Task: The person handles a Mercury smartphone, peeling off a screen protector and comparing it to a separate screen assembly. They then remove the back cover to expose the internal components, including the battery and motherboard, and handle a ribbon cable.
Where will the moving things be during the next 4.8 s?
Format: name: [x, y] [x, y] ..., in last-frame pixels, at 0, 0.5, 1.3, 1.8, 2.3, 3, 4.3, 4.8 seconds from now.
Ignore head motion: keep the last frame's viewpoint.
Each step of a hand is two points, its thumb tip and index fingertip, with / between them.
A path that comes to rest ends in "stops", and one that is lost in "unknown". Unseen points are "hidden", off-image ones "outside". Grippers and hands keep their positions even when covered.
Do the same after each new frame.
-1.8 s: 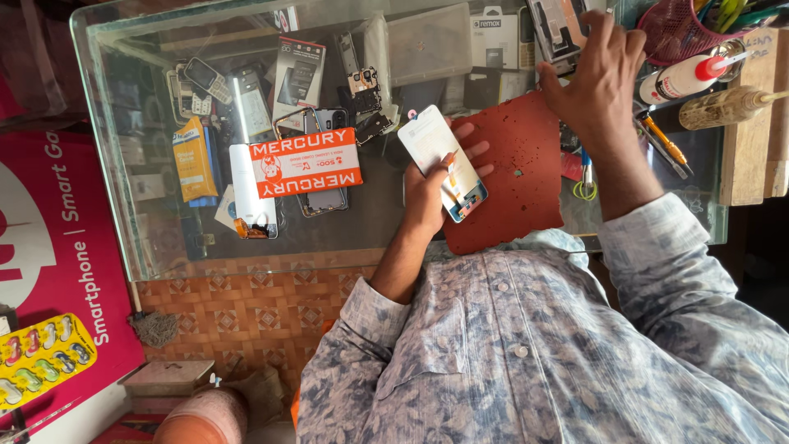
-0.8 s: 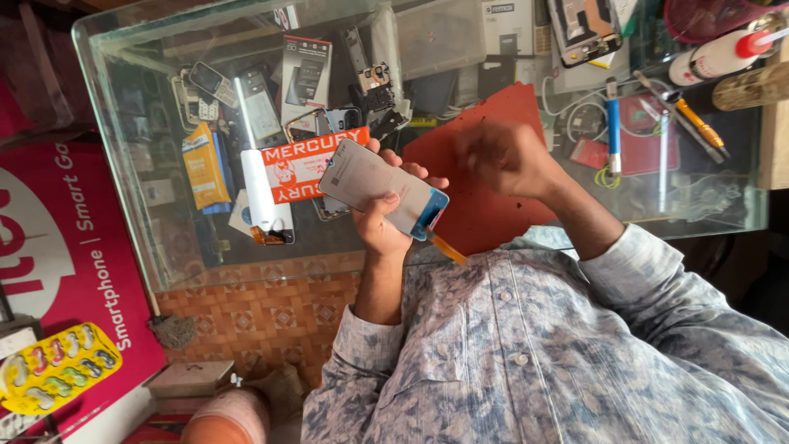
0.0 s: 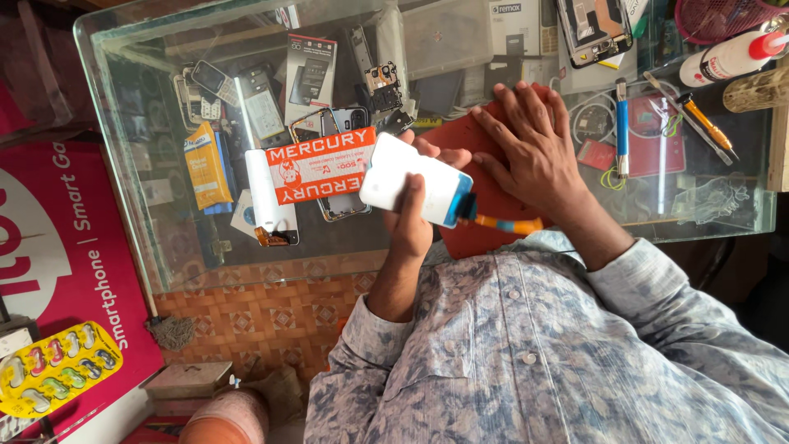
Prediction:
phone screen assembly with orange ribbon cable: [415, 180] [443, 183] [432, 172] [433, 169] [398, 166] [413, 182] [513, 234] [512, 237]
left hand: [420, 178]/[411, 134] [435, 169]/[442, 135] [426, 160]/[431, 120] [431, 157]/[435, 115] [394, 158]/[380, 115] [437, 174]/[375, 155] [494, 158]/[509, 138] [493, 148]/[508, 154]
right hand: [480, 156]/[478, 111] [511, 160]/[512, 147] [491, 206]/[492, 192] [495, 198]/[487, 186] [534, 178]/[531, 170] [529, 187]/[502, 173] [512, 154]/[512, 139] [507, 171]/[511, 162]

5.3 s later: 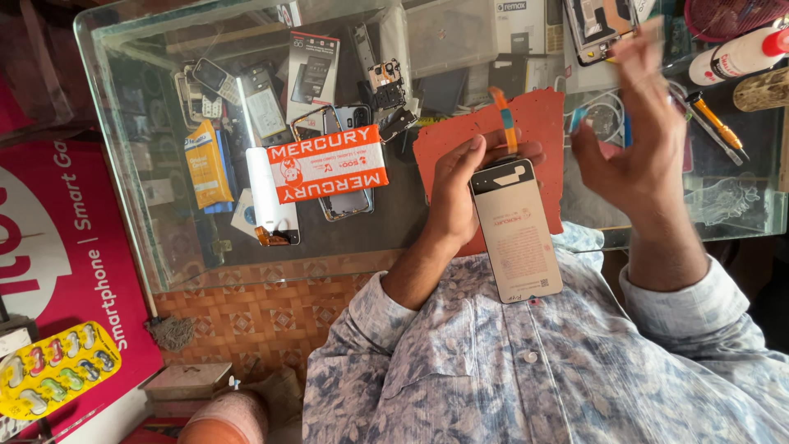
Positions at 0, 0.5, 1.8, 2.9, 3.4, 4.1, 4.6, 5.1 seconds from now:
phone screen assembly with orange ribbon cable: [515, 231] [524, 229] [523, 226] [526, 233] [529, 235] [536, 223] [504, 128] [494, 124]
left hand: [477, 136]/[517, 132] [497, 150]/[519, 120] [514, 193]/[516, 132] [524, 172]/[531, 143] [537, 194]/[531, 158] [530, 232]/[516, 182] [517, 226]/[501, 180] [495, 213]/[492, 210]
right hand: [592, 128]/[617, 61] [595, 111]/[617, 79] [533, 182]/[533, 163] [532, 202]/[533, 186] [592, 247]/[571, 206] [569, 178]/[563, 184] [531, 137]/[555, 116] [603, 275]/[596, 276]

